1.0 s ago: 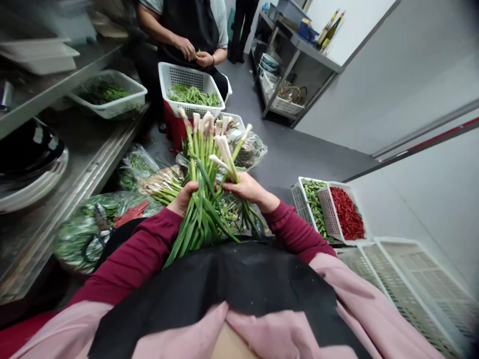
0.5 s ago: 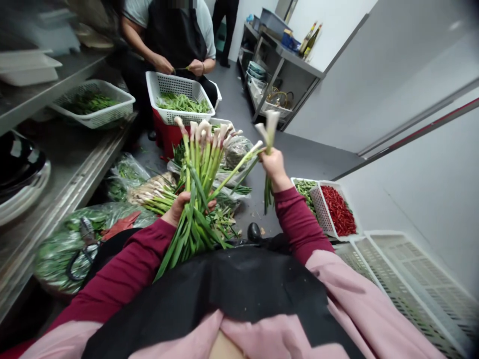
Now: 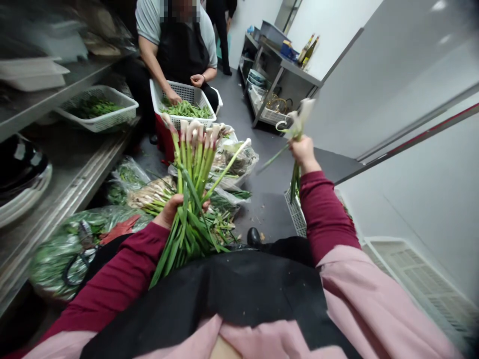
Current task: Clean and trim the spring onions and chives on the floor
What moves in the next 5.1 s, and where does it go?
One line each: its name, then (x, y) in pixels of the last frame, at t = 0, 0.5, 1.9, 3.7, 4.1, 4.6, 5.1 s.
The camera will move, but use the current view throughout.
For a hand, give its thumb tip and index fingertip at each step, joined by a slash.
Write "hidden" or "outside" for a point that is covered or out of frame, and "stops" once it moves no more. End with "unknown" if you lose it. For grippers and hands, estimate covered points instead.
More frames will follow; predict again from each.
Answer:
large bunch of spring onions: (189, 194) (194, 192) (195, 194) (188, 196) (188, 191) (193, 195) (198, 199)
small bunch of peeled spring onions: (299, 148) (242, 166) (234, 183) (281, 160) (244, 189) (229, 190) (228, 192)
left hand: (187, 200)/(203, 197) (190, 200)/(197, 201) (193, 197)/(207, 194) (184, 202)/(200, 198) (185, 194)/(193, 192) (195, 198)/(212, 196) (200, 201)/(215, 196)
right hand: (287, 143)/(284, 147) (231, 175)/(231, 169) (221, 170)/(225, 172) (280, 147)/(281, 144) (225, 185)/(231, 186) (215, 193)/(218, 187) (220, 197)/(216, 193)

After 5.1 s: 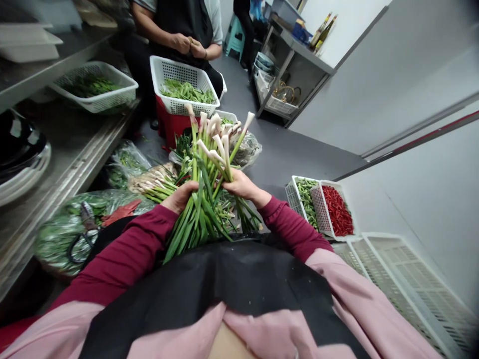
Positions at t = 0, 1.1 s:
small bunch of peeled spring onions: (231, 181) (310, 130)
left hand: (203, 188)/(218, 184) (194, 185)/(207, 186)
right hand: (223, 185)/(219, 181) (295, 124)/(296, 125)

